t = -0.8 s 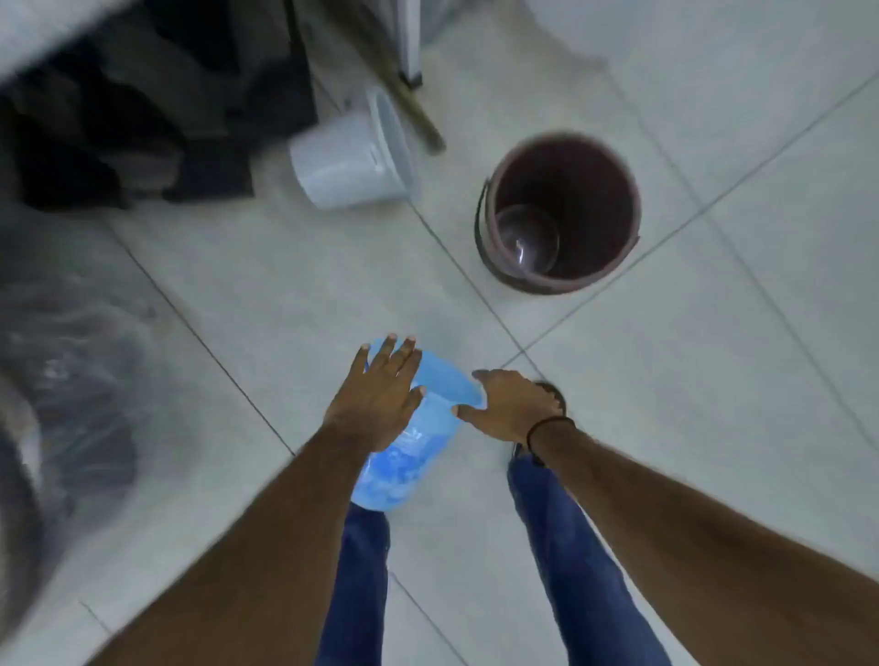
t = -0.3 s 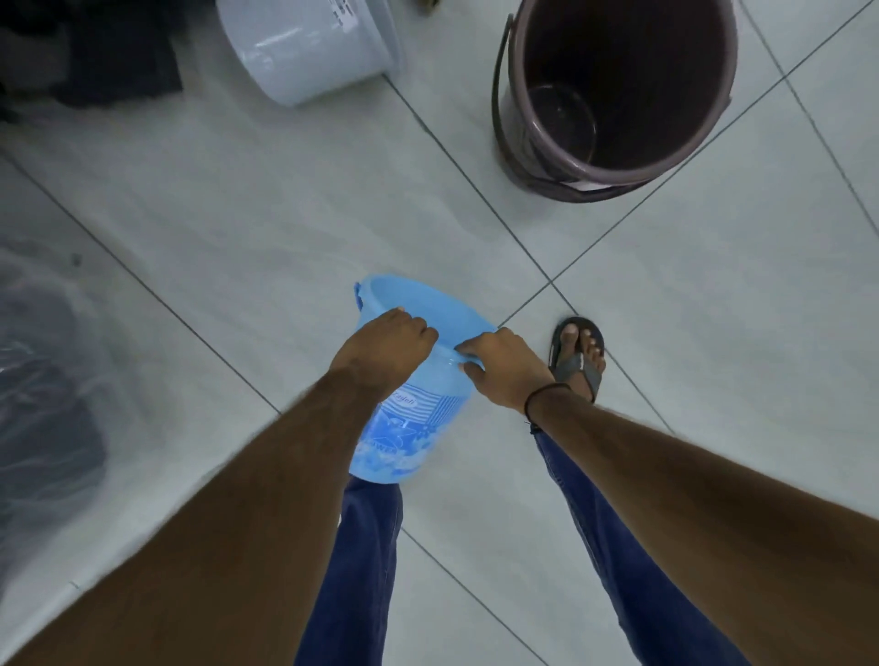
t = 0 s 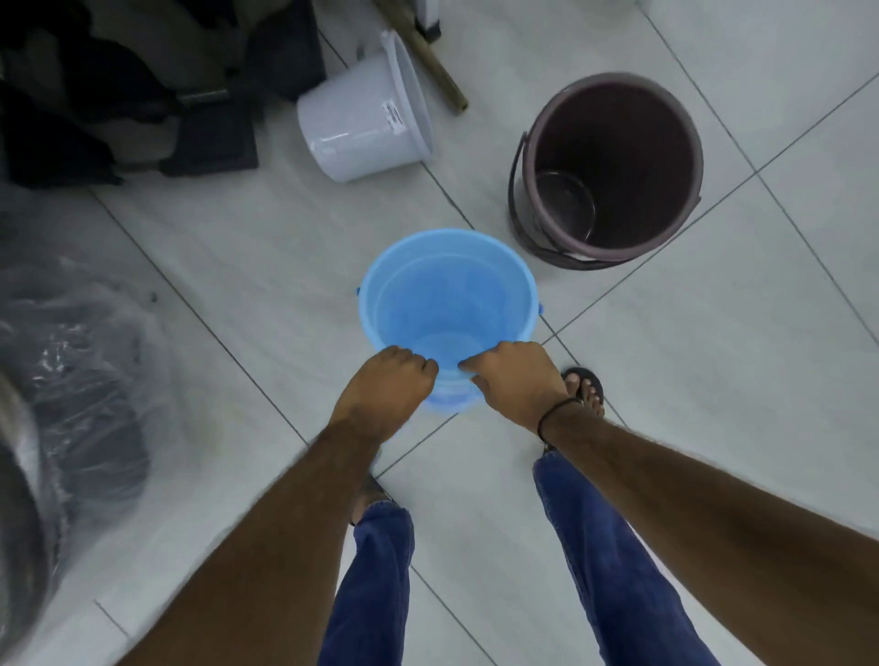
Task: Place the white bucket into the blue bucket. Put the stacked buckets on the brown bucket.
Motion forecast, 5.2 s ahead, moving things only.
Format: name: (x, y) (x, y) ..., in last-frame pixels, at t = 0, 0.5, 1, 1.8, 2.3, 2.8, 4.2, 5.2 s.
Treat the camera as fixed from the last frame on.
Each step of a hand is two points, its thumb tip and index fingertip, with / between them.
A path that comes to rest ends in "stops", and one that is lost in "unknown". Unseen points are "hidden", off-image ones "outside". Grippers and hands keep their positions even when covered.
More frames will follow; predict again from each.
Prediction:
blue plastic bucket: (448, 313) (454, 321) (450, 331) (450, 331) (450, 331) (450, 331) (450, 331) (462, 330)
small white bucket: (365, 115) (365, 115) (365, 115) (384, 138) (385, 155) (368, 198) (479, 313) (462, 337)
left hand: (381, 396)/(407, 393) (431, 432)/(443, 422) (427, 279)/(438, 234) (368, 96)/(387, 101) (330, 220)/(352, 210) (344, 280)/(352, 261) (410, 396)/(428, 388) (383, 344)/(378, 338)
right hand: (485, 374)/(467, 370) (519, 415)/(506, 413) (524, 272)/(524, 248) (406, 135)/(402, 136) (422, 173)/(404, 182) (408, 218)/(389, 210) (575, 383)/(543, 380) (532, 338)/(540, 334)

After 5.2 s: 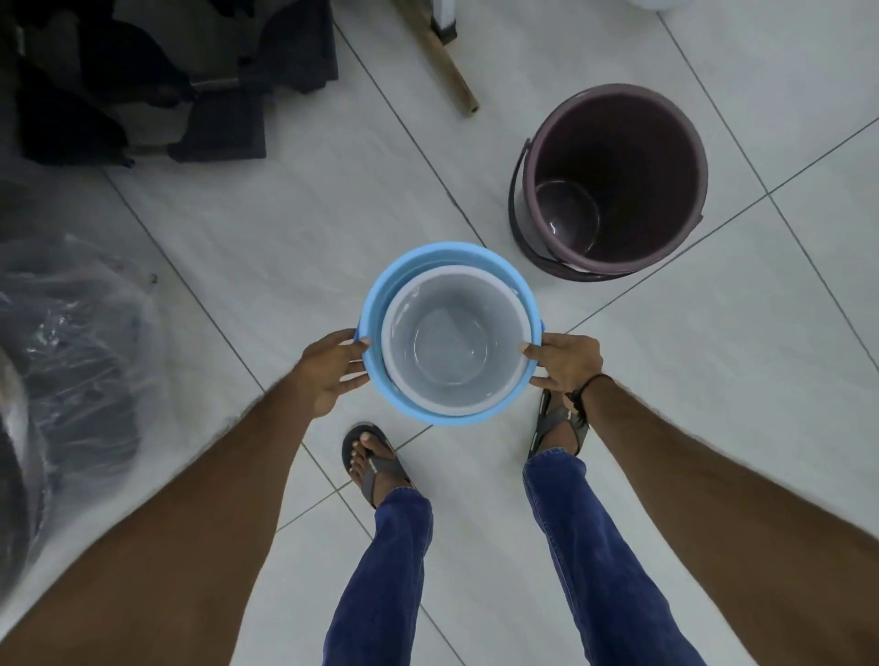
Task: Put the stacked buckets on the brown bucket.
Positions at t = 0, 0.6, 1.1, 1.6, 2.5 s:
blue plastic bucket: (450, 334) (589, 124) (666, 141) (614, 189) hidden
small white bucket: (455, 341) (611, 125) (682, 139) (624, 188) hidden
left hand: (370, 342)/(367, 336) (409, 92)/(389, 74) (584, 137)/(573, 122) (546, 192)/(543, 206) unknown
right hand: (518, 347)/(527, 343) (776, 140)/(773, 145) (765, 142)/(773, 146) (689, 171)/(701, 180) unknown

